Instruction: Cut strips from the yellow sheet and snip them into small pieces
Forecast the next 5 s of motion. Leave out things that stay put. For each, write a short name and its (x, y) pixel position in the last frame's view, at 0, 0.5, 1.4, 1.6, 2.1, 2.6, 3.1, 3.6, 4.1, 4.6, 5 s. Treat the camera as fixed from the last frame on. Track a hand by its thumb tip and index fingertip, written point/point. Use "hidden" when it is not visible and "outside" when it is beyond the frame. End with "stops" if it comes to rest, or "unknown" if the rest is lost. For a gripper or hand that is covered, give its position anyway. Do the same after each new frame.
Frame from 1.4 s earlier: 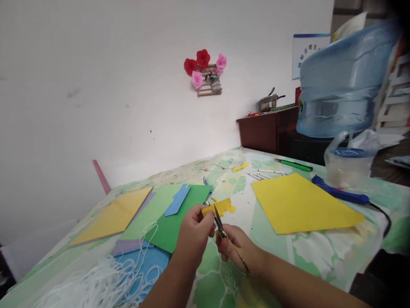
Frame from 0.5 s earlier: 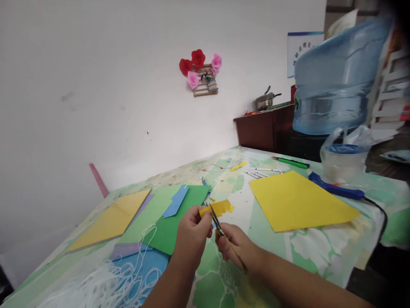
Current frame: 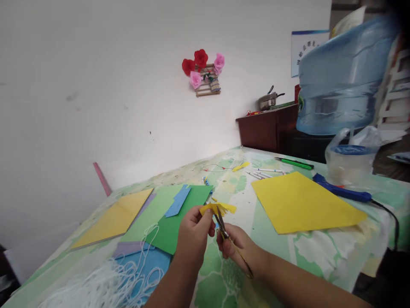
small yellow strip: (215, 208) (214, 198) (218, 203) (219, 204) (217, 201) (218, 203) (219, 208) (219, 204) (222, 207) stops
left hand: (213, 209)/(213, 218) (209, 205)/(208, 207) (210, 209)/(210, 212) (209, 209)/(210, 212) (210, 207)/(209, 212) (210, 206)/(210, 212) (212, 208)/(211, 214) (211, 208)/(210, 216) (212, 210)/(211, 218) stops
right hand: (224, 242)/(220, 244) (214, 236)/(226, 241) (215, 240)/(226, 244) (215, 240)/(226, 244) (217, 240)/(224, 244) (216, 239)/(224, 243) (218, 238)/(221, 242) (218, 238)/(218, 241) (221, 242)/(219, 245) stops

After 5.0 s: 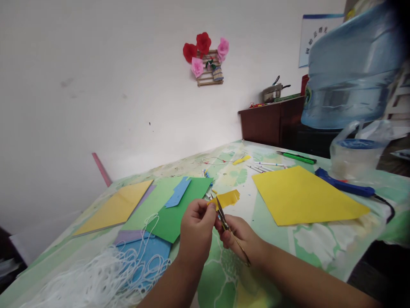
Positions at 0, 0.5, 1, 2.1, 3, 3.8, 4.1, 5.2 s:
left hand: (215, 202)/(213, 211) (214, 202)/(212, 211) (215, 204)/(214, 213) (210, 199)/(212, 202) (216, 202)/(216, 202) (217, 201)/(219, 206) (216, 203)/(218, 205) (217, 201)/(217, 202)
right hand: (223, 232)/(221, 235) (225, 235)/(219, 236) (225, 234)/(220, 236) (222, 235)/(221, 235) (219, 226)/(225, 231) (219, 227)/(227, 231) (218, 228)/(226, 231) (218, 225)/(228, 229)

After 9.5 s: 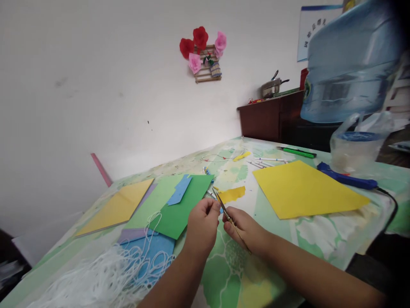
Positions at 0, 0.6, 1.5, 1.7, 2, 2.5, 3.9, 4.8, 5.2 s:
gold-handled scissors: (228, 216) (230, 217) (244, 191) (238, 195) (237, 197) (238, 179) (236, 159) (381, 198) (397, 210)
small yellow strip: (232, 194) (224, 193) (228, 203) (225, 207) (224, 206) (232, 189) (248, 197) stops
large bright yellow sheet: (303, 190) (303, 190) (303, 190) (303, 190) (303, 190) (303, 190) (303, 190) (296, 197) (298, 197)
left hand: (220, 202)/(221, 210) (216, 198)/(217, 206) (223, 212)/(224, 213) (217, 208)/(217, 210) (215, 206)/(210, 204) (238, 231)/(238, 232) (230, 219)/(230, 211) (231, 192)/(234, 192) (341, 246)/(324, 213)
right hand: (221, 223)/(227, 226) (222, 222)/(226, 224) (232, 197)/(236, 201) (232, 207)/(233, 207) (232, 209)/(233, 207) (237, 186)/(241, 187) (231, 160)/(228, 164) (356, 197)/(371, 206) (374, 213)/(381, 220)

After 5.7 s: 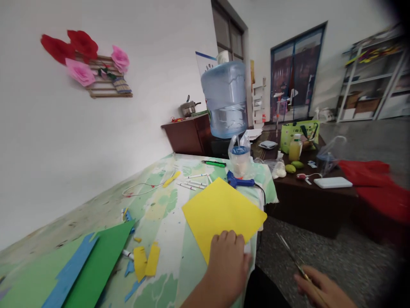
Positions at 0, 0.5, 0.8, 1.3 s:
gold-handled scissors: (300, 269) (300, 287) (291, 286) (285, 292)
large bright yellow sheet: (221, 218) (227, 227) (234, 232) (235, 234)
left hand: (250, 254)/(246, 246) (254, 269)/(253, 264) (262, 281)/(261, 279) (259, 271)/(257, 262)
right hand: (290, 275)/(298, 290) (294, 292)/outside (283, 288)/outside (274, 297)/outside

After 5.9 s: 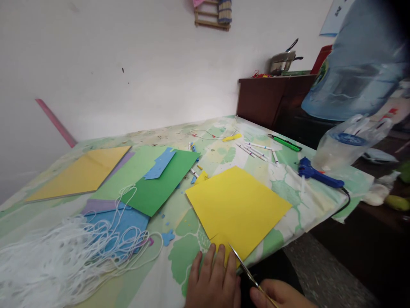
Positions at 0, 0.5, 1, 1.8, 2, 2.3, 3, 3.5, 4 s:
gold-handled scissors: hidden hidden (250, 272) (238, 260) stops
left hand: (236, 274)/(234, 256) (234, 275)/(234, 256) (229, 278)/(234, 258) (230, 281)/(234, 263) (228, 280)/(232, 262) (228, 281)/(231, 265) stops

